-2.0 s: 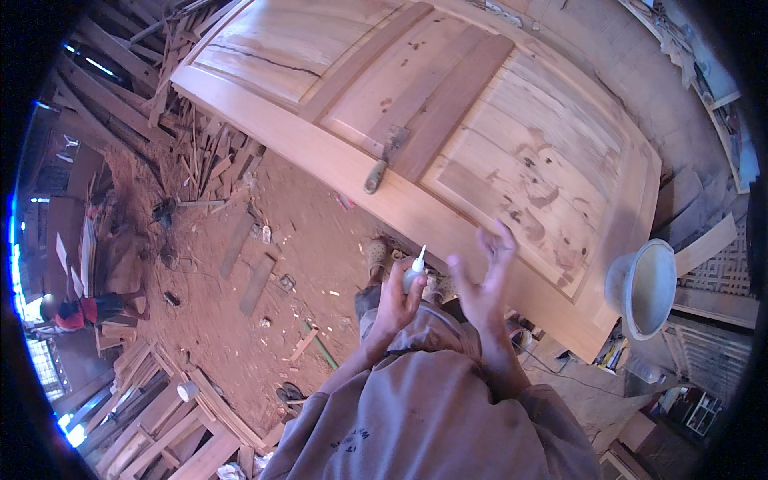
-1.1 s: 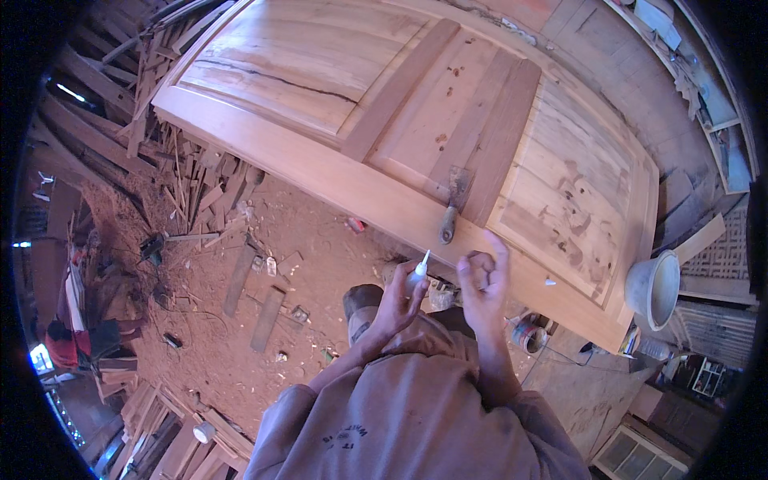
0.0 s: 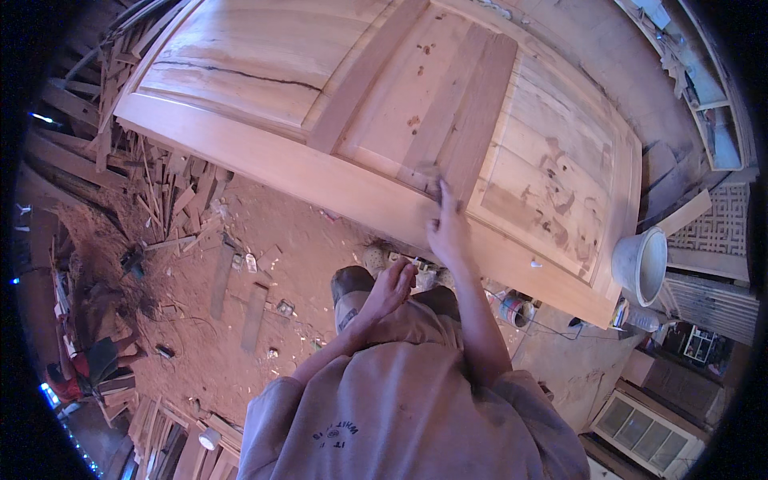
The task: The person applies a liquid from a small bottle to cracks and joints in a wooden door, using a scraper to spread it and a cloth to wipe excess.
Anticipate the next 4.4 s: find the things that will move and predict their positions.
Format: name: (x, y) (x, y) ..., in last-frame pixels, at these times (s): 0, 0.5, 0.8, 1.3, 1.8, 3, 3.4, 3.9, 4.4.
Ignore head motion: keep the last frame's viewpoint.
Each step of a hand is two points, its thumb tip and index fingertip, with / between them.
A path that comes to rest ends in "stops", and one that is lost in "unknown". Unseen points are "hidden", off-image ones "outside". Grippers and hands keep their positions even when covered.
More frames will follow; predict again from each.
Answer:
small white glue bottle: (406, 271) (432, 264) (434, 261) (432, 269) (394, 300) (204, 262) (208, 175) (229, 24) outside
metal scraper with handle: (439, 196) (457, 263) (455, 265) (472, 262) (513, 259) (511, 252) stops
left hand: (413, 267)/(415, 274) (437, 254)/(446, 264) (436, 259)/(444, 259) (434, 268)/(436, 267) (402, 301)/(406, 300) (194, 261)/(201, 255) (170, 208)/(169, 198) (147, 114)/(148, 104) (161, 96)/(156, 92)
right hand: (437, 223)/(449, 187) (454, 279)/(455, 253) (448, 279)/(446, 256) (472, 268)/(482, 252) (493, 274)/(505, 258) (212, 274)/(209, 261) (207, 173)/(208, 172) (235, 19)/(228, 23) outside

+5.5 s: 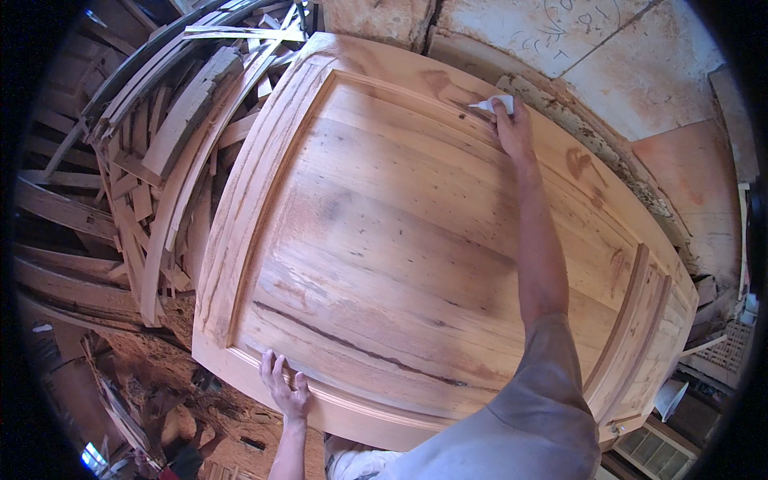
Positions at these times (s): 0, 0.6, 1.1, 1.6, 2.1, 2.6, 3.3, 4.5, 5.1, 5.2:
small white glue bottle: (496, 106) (495, 105) (494, 105) (498, 106) (499, 106) (491, 102) (487, 100) (614, 211) (606, 199) (606, 199)
right hand: (494, 100)/(493, 104) (492, 100)/(492, 104) (491, 100)/(491, 105) (496, 101)/(495, 104) (496, 101)/(494, 105) (488, 97)/(488, 102) (482, 95)/(485, 101) (622, 212)/(615, 211) (610, 196)/(604, 198) (609, 196)/(604, 198)

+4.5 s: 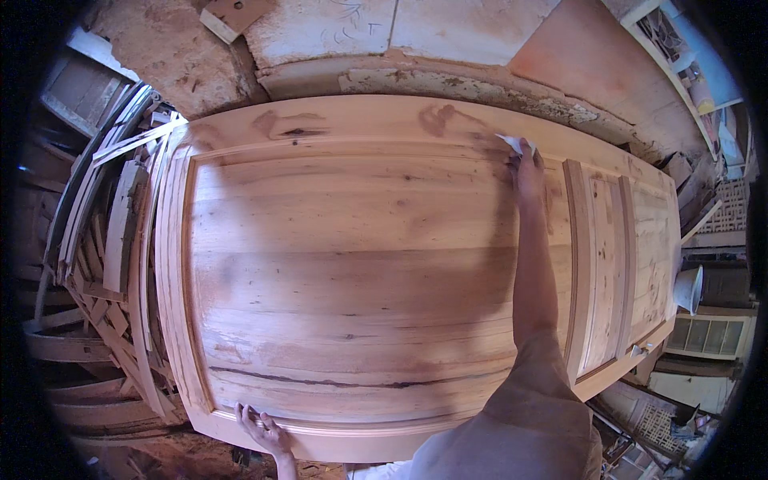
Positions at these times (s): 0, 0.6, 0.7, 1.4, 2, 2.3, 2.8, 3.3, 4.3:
small white glue bottle: (514, 144) (499, 137) (499, 137) (500, 138) (526, 160) (546, 308) (529, 418) (559, 433) (661, 345)
left hand: (261, 415)/(248, 408) (259, 415)/(247, 407) (259, 415)/(246, 407) (260, 414)/(248, 406) (260, 410)/(247, 402) (257, 399)/(244, 392) (343, 474)/(332, 461) outside/(445, 476) (611, 294)/(615, 286)
right hand: (522, 140)/(515, 144) (500, 132)/(497, 137) (499, 132)/(497, 137) (501, 133)/(498, 137) (536, 160)/(525, 160) (555, 307)/(546, 305) (536, 415)/(528, 419) (565, 429)/(558, 435) (664, 344)/(661, 344)

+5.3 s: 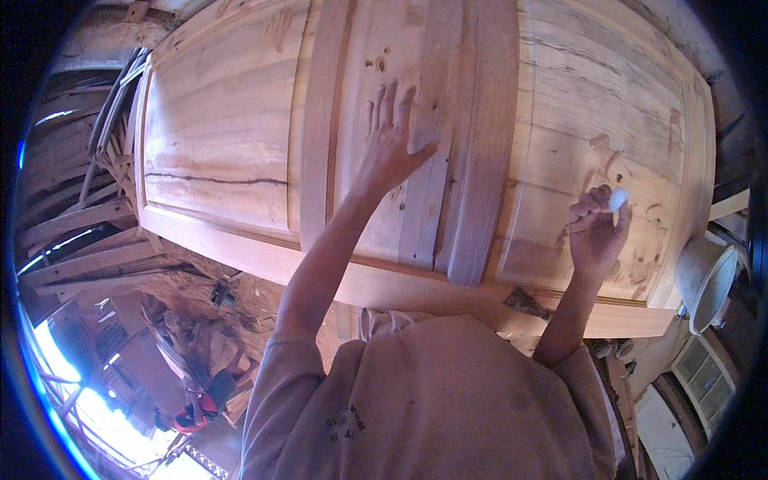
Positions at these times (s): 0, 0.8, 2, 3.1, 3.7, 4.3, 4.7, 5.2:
small white glue bottle: (617, 200) (454, 230) (450, 230) (457, 207) (456, 205) (458, 196) (458, 198) (464, 181)
left hand: (438, 144)/(407, 86) (352, 265)/(337, 253) (352, 266)/(340, 256) stops
right hand: (623, 201)/(609, 196) (450, 233)/(452, 230) (443, 235)/(450, 231) (452, 210)/(457, 210) (449, 208)/(456, 206) (452, 200)/(458, 197) (450, 202)/(457, 199) (459, 183)/(464, 182)

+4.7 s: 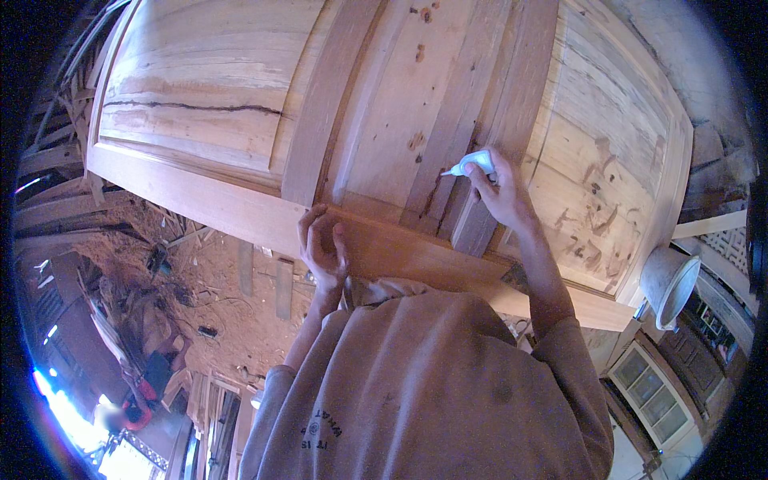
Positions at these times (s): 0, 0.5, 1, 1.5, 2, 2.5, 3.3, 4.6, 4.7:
small white glue bottle: (474, 163) (483, 147) (486, 137) (491, 124) (498, 110) (497, 108) (503, 93) (510, 73) (510, 72)
right hand: (468, 165)/(471, 165) (480, 148)/(481, 149) (483, 135)/(484, 139) (488, 123)/(486, 125) (493, 109)/(495, 115) (493, 106)/(494, 111) (499, 90)/(497, 96) (504, 67)/(504, 74) (505, 65)/(504, 72)

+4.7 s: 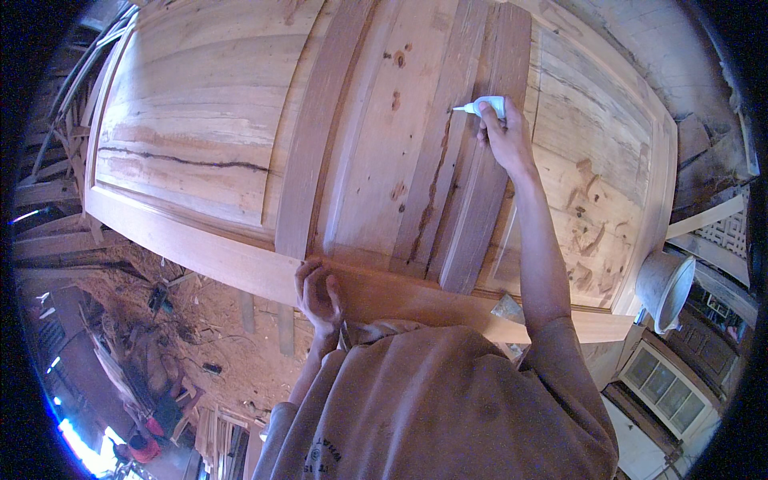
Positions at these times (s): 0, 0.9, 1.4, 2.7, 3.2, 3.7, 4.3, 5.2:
small white glue bottle: (486, 108) (566, 315) (510, 382) (611, 316) (623, 309) (633, 250) (634, 127) (568, 35)
left hand: (330, 275)/(327, 268) (347, 277)/(344, 269) (362, 291)/(360, 286) (399, 254)/(391, 241) (508, 150)/(500, 117) (530, 162)/(519, 112) (533, 172)/(518, 121) (533, 168)/(519, 126)
right hand: (480, 103)/(480, 108) (574, 321)/(565, 312) (513, 386)/(508, 379) (614, 323)/(607, 311) (627, 313)/(623, 303) (638, 255)/(630, 245) (641, 129)/(633, 122) (568, 29)/(566, 34)

